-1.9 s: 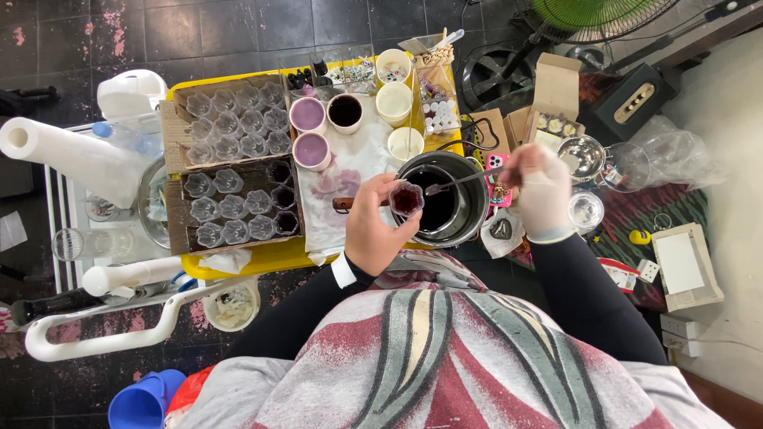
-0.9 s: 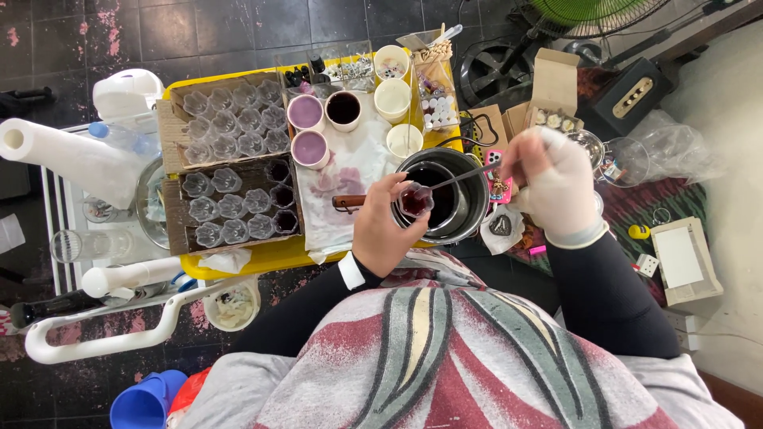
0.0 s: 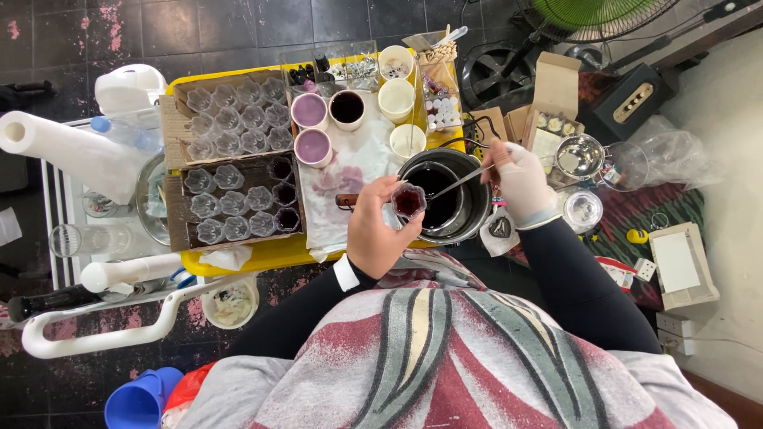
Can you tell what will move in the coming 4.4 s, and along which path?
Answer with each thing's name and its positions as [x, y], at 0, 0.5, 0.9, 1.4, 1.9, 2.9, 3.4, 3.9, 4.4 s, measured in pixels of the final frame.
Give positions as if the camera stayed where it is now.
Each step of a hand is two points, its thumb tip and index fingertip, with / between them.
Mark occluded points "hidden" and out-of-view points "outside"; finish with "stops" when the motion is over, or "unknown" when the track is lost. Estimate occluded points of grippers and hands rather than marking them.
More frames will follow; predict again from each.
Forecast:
long-handled metal spoon: [459, 182] [481, 172] [485, 181] [458, 185] [480, 163] [461, 172] [465, 173] [464, 187] [464, 171]
right hand: [496, 142]/[486, 167] [551, 129]/[531, 154] [569, 158]/[546, 173] [495, 151]/[484, 170] [550, 121]/[531, 144] [501, 144]/[489, 161] [519, 130]/[505, 156] [518, 174]/[502, 184] [513, 149]/[501, 165]

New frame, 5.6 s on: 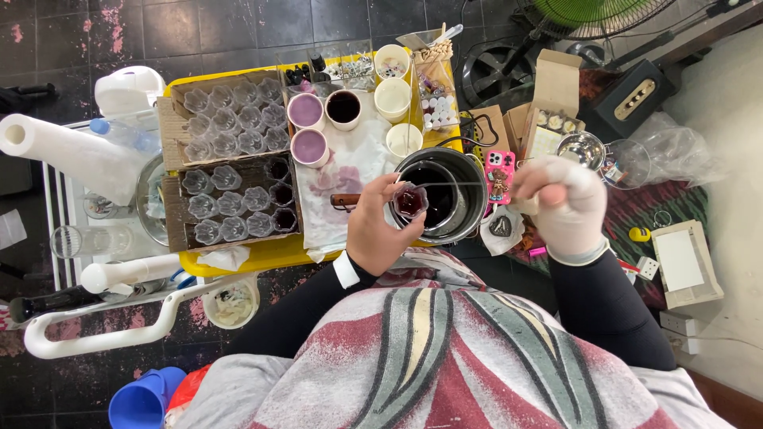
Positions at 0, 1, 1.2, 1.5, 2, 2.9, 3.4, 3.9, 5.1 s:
long-handled metal spoon: [469, 184] [474, 171] [484, 171] [467, 198] [473, 171] [483, 171] [485, 172] [460, 181] [495, 160]
left hand: [422, 218]/[393, 175] [415, 212]/[390, 177] [421, 216]/[399, 176] [432, 219]/[406, 177] [423, 219]/[391, 176] [424, 217]/[404, 172] [425, 217]/[394, 174] [412, 216]/[377, 175] [421, 217]/[387, 174]
right hand: [548, 202]/[525, 195] [533, 127]/[517, 151] [554, 130]/[534, 157] [513, 218]/[503, 203] [519, 150]/[507, 164] [551, 128]/[533, 156] [557, 155]/[542, 169] [490, 145]/[483, 164] [573, 130]/[551, 151]

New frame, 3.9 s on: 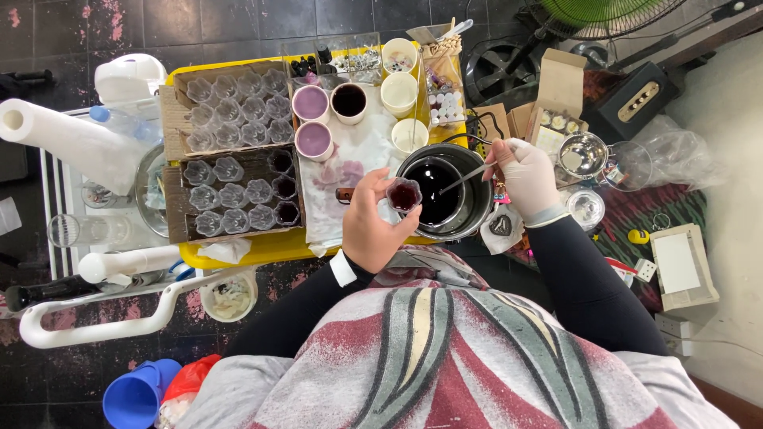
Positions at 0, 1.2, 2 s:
long-handled metal spoon: [466, 178] [503, 158] [484, 172]
left hand: [417, 211]/[384, 169] [427, 212]/[394, 168] [423, 210]/[403, 168]
right hand: [498, 142]/[490, 162] [584, 129]/[561, 149] [542, 132]/[525, 154]

